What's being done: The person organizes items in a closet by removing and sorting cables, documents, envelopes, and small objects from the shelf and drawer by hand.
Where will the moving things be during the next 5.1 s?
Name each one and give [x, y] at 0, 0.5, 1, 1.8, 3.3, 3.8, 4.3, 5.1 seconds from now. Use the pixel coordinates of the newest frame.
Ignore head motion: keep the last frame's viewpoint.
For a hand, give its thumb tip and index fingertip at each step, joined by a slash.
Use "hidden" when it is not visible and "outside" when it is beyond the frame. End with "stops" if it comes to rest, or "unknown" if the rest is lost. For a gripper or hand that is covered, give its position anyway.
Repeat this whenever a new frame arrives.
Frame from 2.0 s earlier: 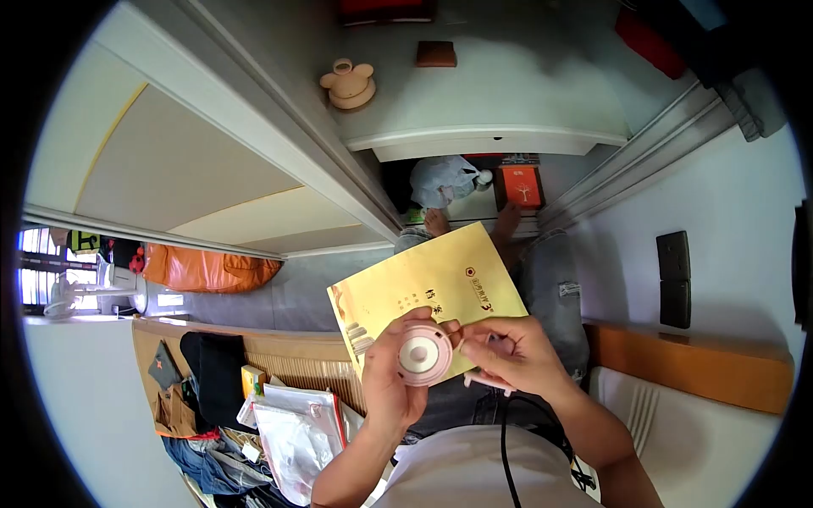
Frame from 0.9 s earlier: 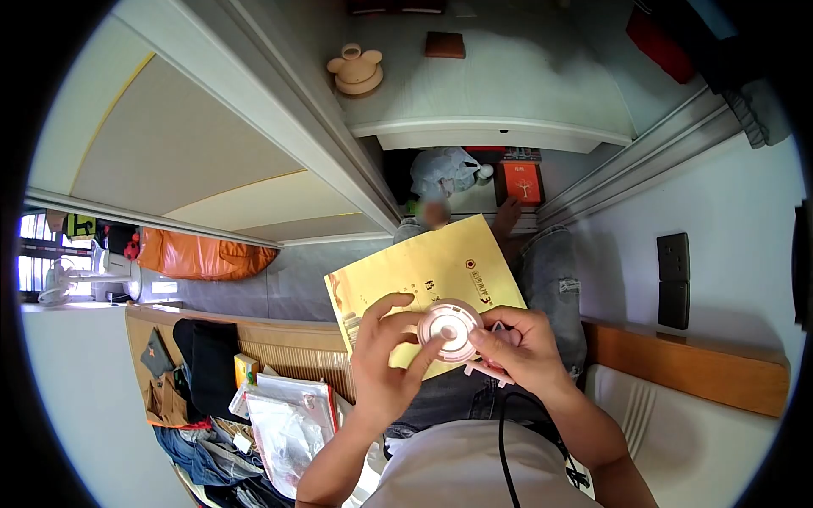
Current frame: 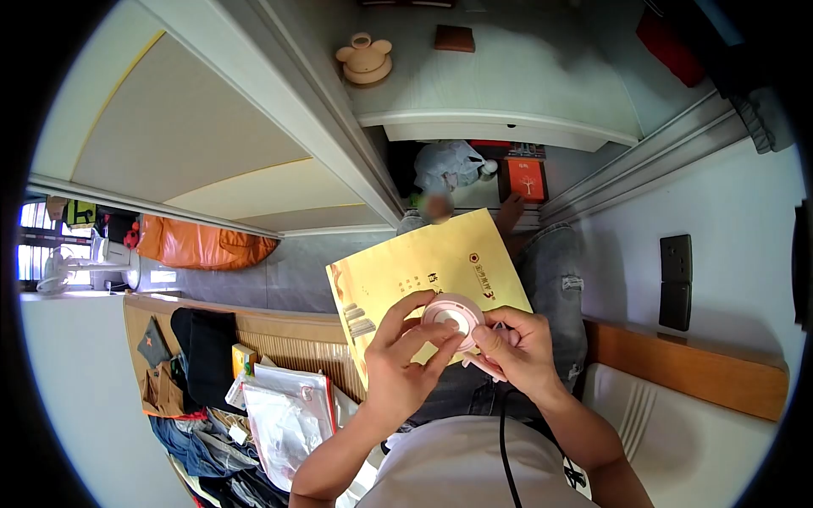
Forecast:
pink round base with white ring: [452, 321] [450, 321] [450, 342] [459, 361] [456, 328] [436, 336] [451, 327] [582, 293]
pink figurine lid: [493, 351] [489, 358] [498, 373] [522, 390] [436, 397] stops
left hand: [457, 342]/[447, 329] [447, 330]/[442, 320] [428, 372]/[424, 323] [415, 382]/[417, 331] [431, 323]/[438, 308] [394, 323]/[451, 300] [416, 317]/[456, 295] [501, 333]/[508, 320]
right hand: [475, 332]/[473, 328] [470, 338]/[473, 335] [483, 342]/[472, 342] [499, 375]/[492, 365] [454, 378]/[455, 342] [450, 367]/[449, 362] [447, 354]/[460, 335] [573, 312]/[581, 309]

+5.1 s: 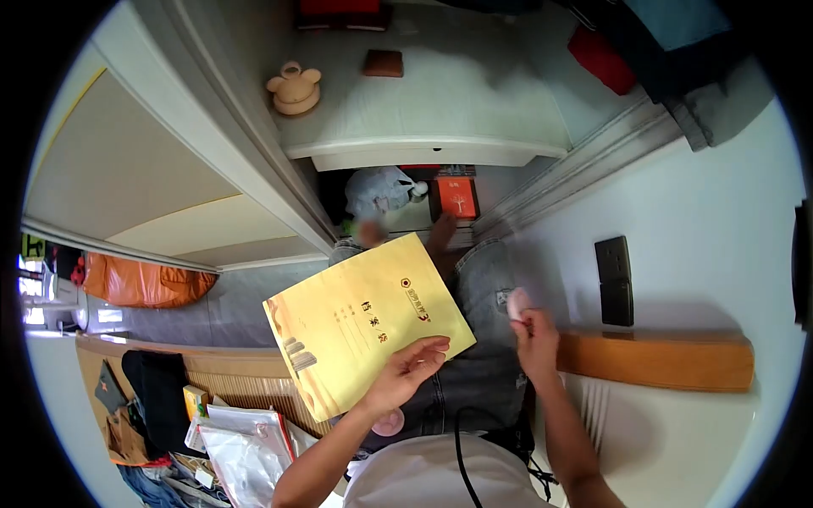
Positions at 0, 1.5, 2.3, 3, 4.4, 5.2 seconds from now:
pink round base with white ring: [518, 305] [431, 371] [432, 342] [405, 331] [472, 103] hidden
pink figurine lid: [387, 422] [374, 395] [359, 364] [398, 353] [473, 92] hidden
left hand: [440, 354]/[446, 341] [396, 413]/[377, 383] [376, 373]/[354, 349] [406, 365]/[395, 332] [299, 338]/[269, 322] [302, 331]/[269, 312]
right hand: [512, 324]/[519, 321] [457, 366]/[426, 340] [439, 319]/[413, 313] [404, 340]/[392, 311] [490, 62]/[486, 59] [385, 20]/[393, 12]

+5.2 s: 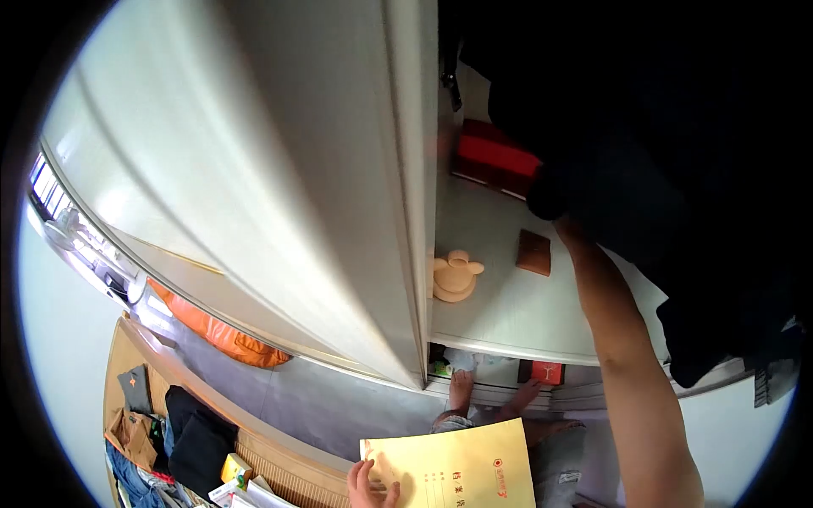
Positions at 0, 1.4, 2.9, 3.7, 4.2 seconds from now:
small white square card: hidden outside [468, 482] hidden hidden
white drawer: [527, 356] [527, 356] [547, 353] [545, 390] [541, 408]
left hand: [392, 482]/[369, 462] outside [459, 484]/[462, 483] [507, 378]/[496, 378] [507, 376]/[496, 361]
right hand: [539, 194]/[545, 185] outside [575, 355]/[565, 351] [557, 399]/[556, 399] [553, 415]/[552, 414]

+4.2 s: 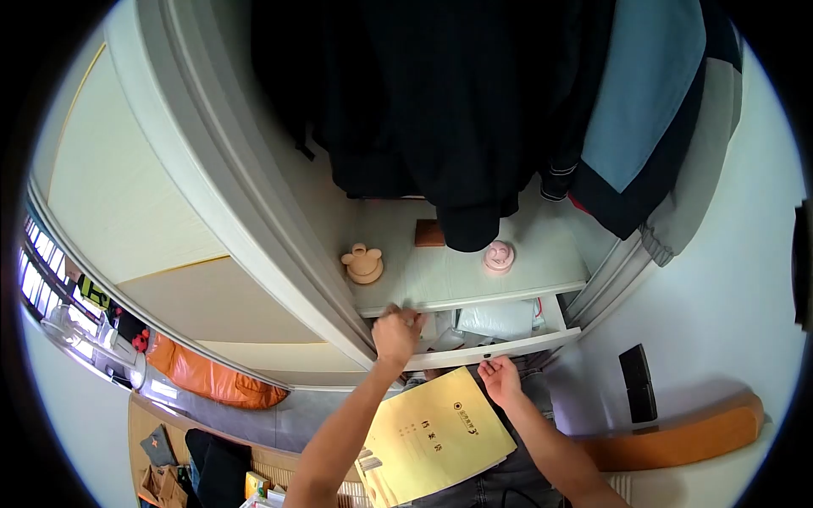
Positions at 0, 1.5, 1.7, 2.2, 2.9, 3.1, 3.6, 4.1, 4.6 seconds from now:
beige mouse-eared lid: [363, 264] [472, 354] [472, 357] [470, 355] [462, 359] stops
brown leather wallet: [429, 234] [429, 234] [427, 229] [485, 292] [529, 333] [541, 345] stops
white drawer: [481, 354] [486, 380] stops
left hand: [423, 325]/[412, 317] [482, 370]/[471, 334] [476, 368]/[469, 339] [473, 366]/[465, 344] [449, 291]/[443, 276] [428, 240]/[419, 220] [446, 242]/[431, 225] stops
right hand: [494, 358]/[493, 357] [431, 275]/[434, 247] [414, 244]/[418, 218] [494, 315]/[477, 292] [516, 343]/[524, 325] [535, 328]/[534, 323] [477, 191]/[477, 179] [472, 178]/[473, 169] [476, 177]/[473, 171]

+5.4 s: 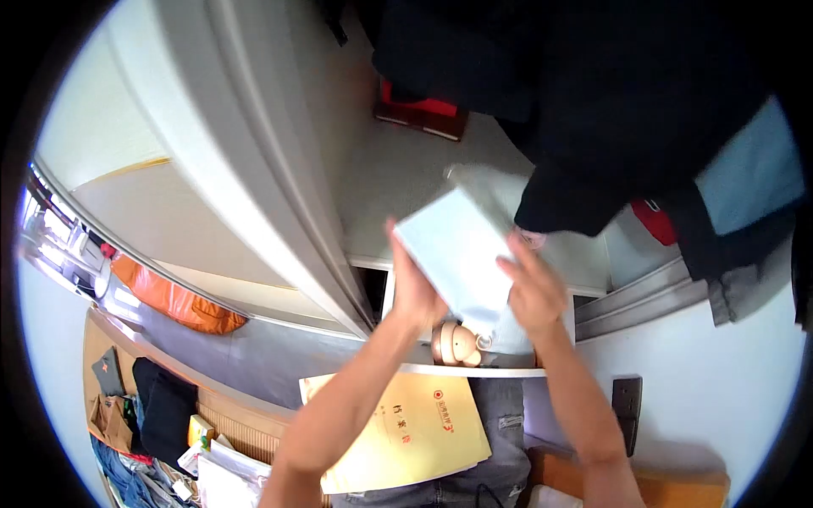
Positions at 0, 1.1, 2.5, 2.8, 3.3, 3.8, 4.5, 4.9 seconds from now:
pink round base with white ring: [532, 239] [532, 239] [532, 239] [532, 239] [532, 239] [532, 239] [536, 228] [361, 387]
pink figurine lid: [531, 230] [531, 230] [531, 230] [531, 230] [531, 230] [531, 230] [535, 222] [347, 384]
folded white paper: [457, 254] [403, 434] [421, 425] [388, 440] [347, 399] [382, 431] [198, 454] outside
clear phone case: [473, 185] hidden hidden [411, 444] [408, 423] [341, 420] [172, 438] hidden
left hand: [385, 223]/[460, 216] [379, 443]/[367, 419] [393, 441]/[388, 425] [371, 437]/[369, 415] [336, 423]/[334, 410] [359, 451]/[374, 441] [185, 454]/[192, 453] outside
right hand: [515, 270]/[496, 257] [411, 461]/[407, 452] [415, 456]/[411, 446] [429, 456]/[427, 445] [442, 449]/[442, 426] [387, 470]/[382, 468] [518, 238]/[534, 211] [340, 408]/[330, 394]

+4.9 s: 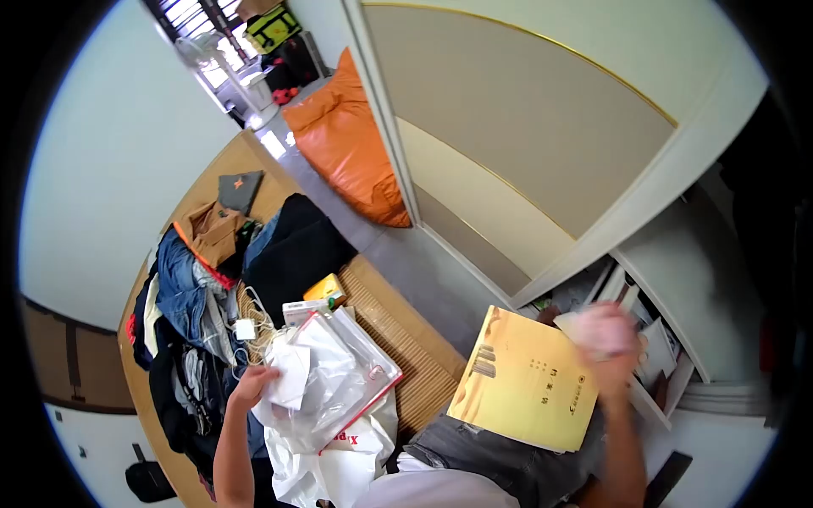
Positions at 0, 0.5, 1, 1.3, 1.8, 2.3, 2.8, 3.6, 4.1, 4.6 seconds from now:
pink round base with white ring: [605, 334] [415, 367] [421, 370] [433, 365] [487, 369] [497, 387] [494, 390] [503, 379] [511, 377] [509, 384]
pink figurine lid: [608, 325] [405, 345] [405, 336] [404, 329] [444, 352] [449, 361] [448, 363] [459, 375] [465, 394] [466, 401]
left hand: [277, 372]/[281, 376] [283, 384]/[270, 390] [408, 355]/[416, 334] [413, 336]/[407, 320] [460, 378]/[455, 332] [459, 393]/[464, 343] [456, 394]/[460, 345] [468, 398]/[475, 362] [478, 389]/[482, 362] [477, 398]/[481, 376]
right hand: [580, 342]/[592, 326] [416, 375]/[418, 358] [412, 382]/[430, 354] [416, 377]/[440, 350] [458, 391]/[488, 342] [471, 408]/[485, 353] [466, 410]/[479, 355] [488, 395]/[484, 352] [495, 391]/[501, 352] [495, 396]/[499, 360]

